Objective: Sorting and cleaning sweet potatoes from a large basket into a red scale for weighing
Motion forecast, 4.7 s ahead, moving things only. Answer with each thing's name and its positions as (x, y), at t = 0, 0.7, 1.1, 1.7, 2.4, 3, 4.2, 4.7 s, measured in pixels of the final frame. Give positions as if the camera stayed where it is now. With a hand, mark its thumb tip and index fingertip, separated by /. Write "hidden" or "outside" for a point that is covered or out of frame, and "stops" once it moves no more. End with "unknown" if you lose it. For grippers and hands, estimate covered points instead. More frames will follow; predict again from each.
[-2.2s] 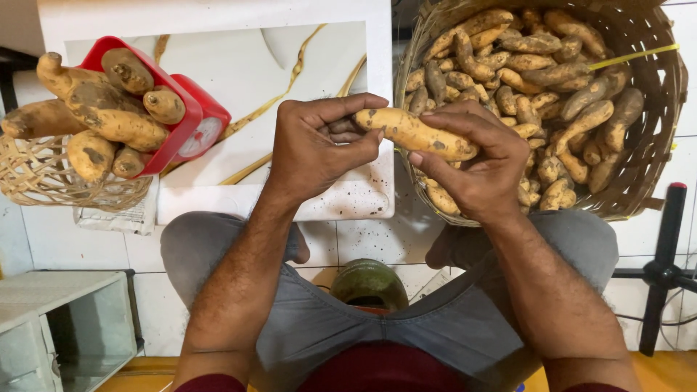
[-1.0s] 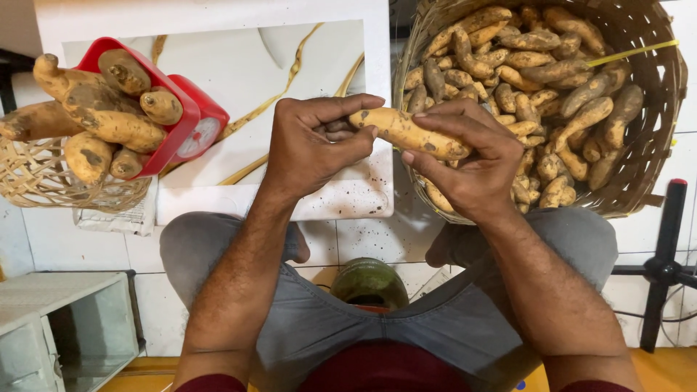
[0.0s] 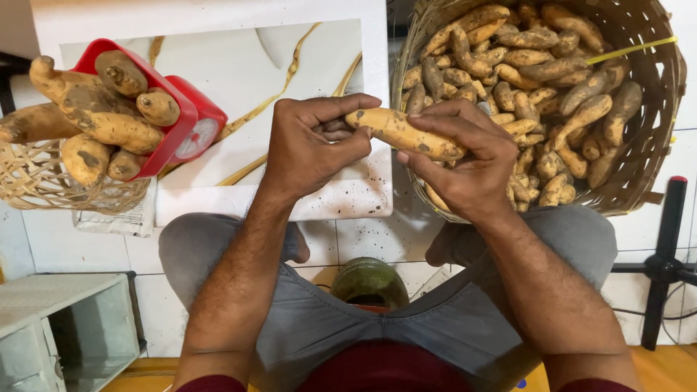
long yellow sweet potato with dirt patches: (405, 133) (404, 134) (401, 135) (412, 119) (411, 119) (417, 114) (408, 123) (406, 124)
left hand: (365, 137)/(372, 100) (371, 138)/(371, 99) (370, 140)/(371, 103) (347, 113)/(353, 90) (346, 107)/(355, 94) (363, 123)/(366, 115) (358, 132)/(361, 105) (355, 132)/(360, 107)
right hand: (403, 148)/(415, 123) (400, 148)/(413, 124) (397, 148)/(407, 127) (410, 139)/(426, 112) (409, 132)/(425, 116) (416, 127)/(435, 111) (410, 131)/(422, 125) (409, 132)/(417, 129)

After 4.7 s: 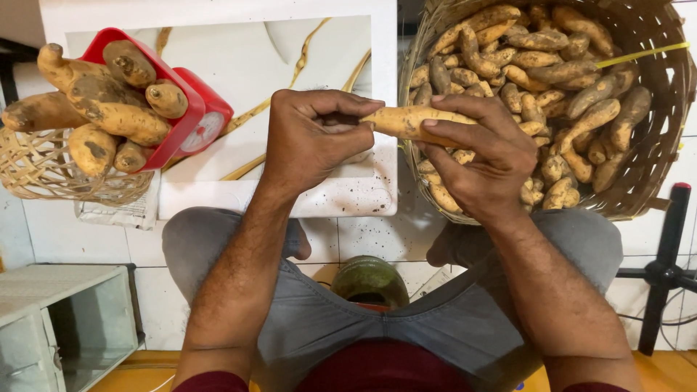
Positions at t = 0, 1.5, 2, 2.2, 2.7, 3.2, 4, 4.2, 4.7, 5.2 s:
long yellow sweet potato with dirt patches: (418, 123) (419, 123) (420, 123) (419, 124) (420, 123) (419, 124) (420, 123) (420, 122) (434, 114) (423, 119)
left hand: (366, 129)/(373, 104) (366, 130)/(370, 102) (366, 127)/(372, 103) (366, 126)/(372, 102) (364, 127)/(370, 103) (365, 126)/(373, 104) (362, 129)/(370, 103) (366, 130)/(370, 102) (363, 117)/(360, 94) (378, 118)/(378, 81)
right hand: (420, 131)/(429, 128) (419, 129)/(427, 127) (421, 129)/(428, 126) (421, 129)/(429, 124) (420, 131)/(428, 127) (422, 130)/(426, 126) (424, 132)/(432, 118) (419, 132)/(431, 121) (427, 130)/(449, 107) (417, 141)/(438, 107)

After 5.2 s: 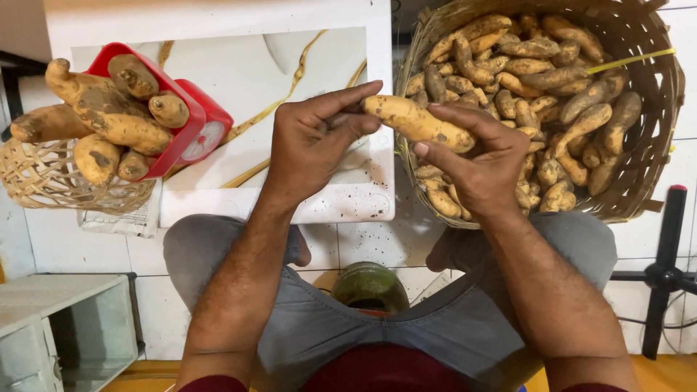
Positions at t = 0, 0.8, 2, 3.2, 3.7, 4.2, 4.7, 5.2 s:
long yellow sweet potato with dirt patches: (419, 123) (414, 149) (421, 147) (412, 149) (412, 146) (416, 148) (412, 147) (420, 142)
left hand: (376, 122)/(375, 87) (379, 122)/(392, 111) (385, 119)/(398, 106) (399, 127)/(412, 93) (403, 125)/(415, 104) (385, 119)/(403, 98) (368, 104)/(375, 102) (385, 118)/(385, 102)
right hand: (415, 145)/(434, 112) (404, 169)/(405, 138) (405, 169)/(410, 135) (423, 160)/(403, 158) (406, 169)/(402, 159) (430, 137)/(424, 169) (424, 135)/(421, 167) (426, 132)/(417, 150)

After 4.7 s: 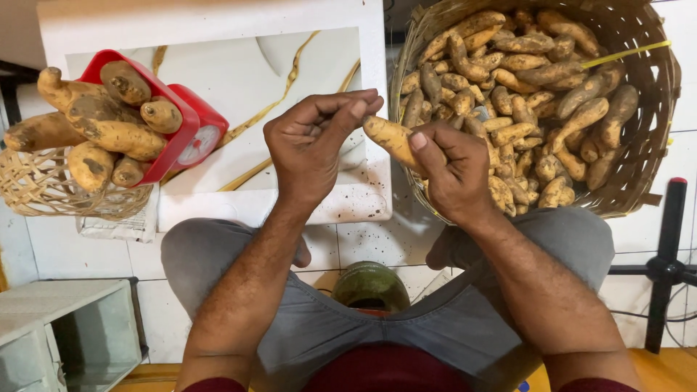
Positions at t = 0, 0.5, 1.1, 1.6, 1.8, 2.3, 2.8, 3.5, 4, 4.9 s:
long yellow sweet potato with dirt patches: (404, 146) (411, 141) (409, 139) (408, 139) (409, 139) (408, 143) (399, 145) (397, 146) (396, 147) (387, 132)
left hand: (357, 104)/(363, 102) (374, 117)/(375, 101) (368, 129)/(372, 106) (363, 131)/(369, 108) (365, 131)/(369, 107) (373, 123)/(382, 109) (380, 119)/(390, 106) (379, 128)/(381, 105) (383, 141)/(387, 109) (378, 130)/(375, 94)
right hand: (415, 134)/(413, 166) (417, 130)/(409, 148) (415, 134)/(410, 136) (412, 135)/(409, 134) (413, 135)/(410, 134) (393, 147)/(410, 124) (390, 156)/(392, 143) (386, 157)/(395, 149) (385, 159)/(413, 143) (395, 150)/(397, 146)

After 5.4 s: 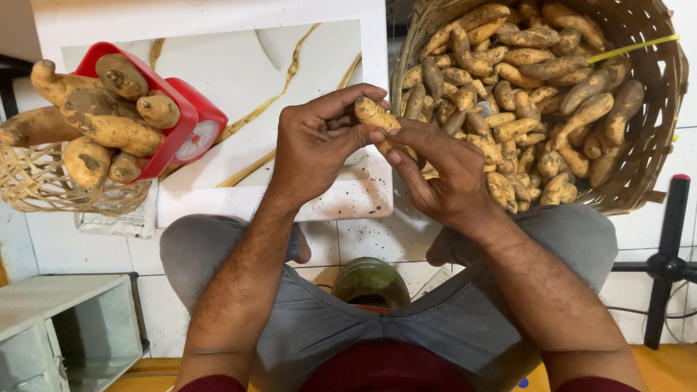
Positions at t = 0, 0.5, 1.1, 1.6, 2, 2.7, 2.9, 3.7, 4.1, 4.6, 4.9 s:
long yellow sweet potato with dirt patches: (388, 131) (389, 130) (390, 132) (398, 134) (406, 125) (408, 131) (406, 129) (401, 132) stops
left hand: (381, 132)/(377, 95) (384, 135)/(381, 100) (377, 130)/(378, 100) (387, 138)/(372, 111) (362, 115)/(371, 101) (367, 134)/(377, 116) (373, 143)/(378, 116) (368, 142)/(375, 115) stops
right hand: (390, 148)/(388, 134) (393, 146)/(395, 142) (391, 149)/(414, 120) (392, 151)/(411, 114) (407, 143)/(437, 105) (406, 142)/(430, 115) (404, 142)/(429, 96) (403, 144)/(419, 101) stops

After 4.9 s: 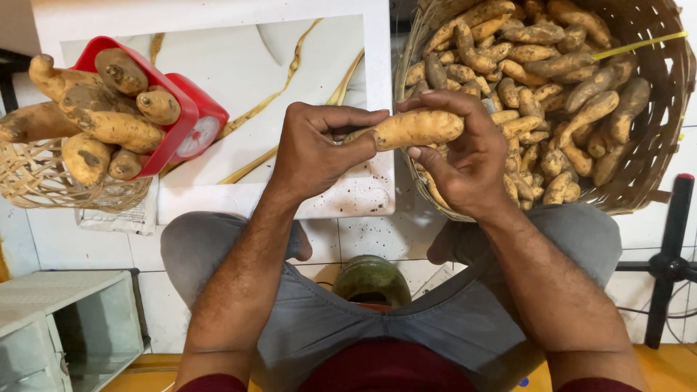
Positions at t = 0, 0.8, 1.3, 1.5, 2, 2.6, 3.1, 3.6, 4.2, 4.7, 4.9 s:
long yellow sweet potato with dirt patches: (404, 130) (410, 127) (407, 128) (407, 127) (405, 126) (405, 122) (424, 117) (423, 117) (417, 121) stops
left hand: (369, 140)/(378, 114) (378, 149)/(383, 120) (381, 144)/(381, 122) (376, 145)/(380, 126) (396, 149)/(391, 128) (391, 131)/(386, 88) (410, 159)/(407, 104) (387, 140)/(392, 106) (388, 147)/(385, 116) stops
right hand: (405, 141)/(423, 94) (408, 150)/(434, 85) (408, 151)/(430, 83) (409, 149)/(433, 72) (417, 146)/(426, 82) (398, 160)/(396, 121) (430, 124)/(418, 121) (424, 124)/(425, 100) (413, 131)/(416, 105) (410, 134)/(412, 108) (409, 134)/(412, 110)

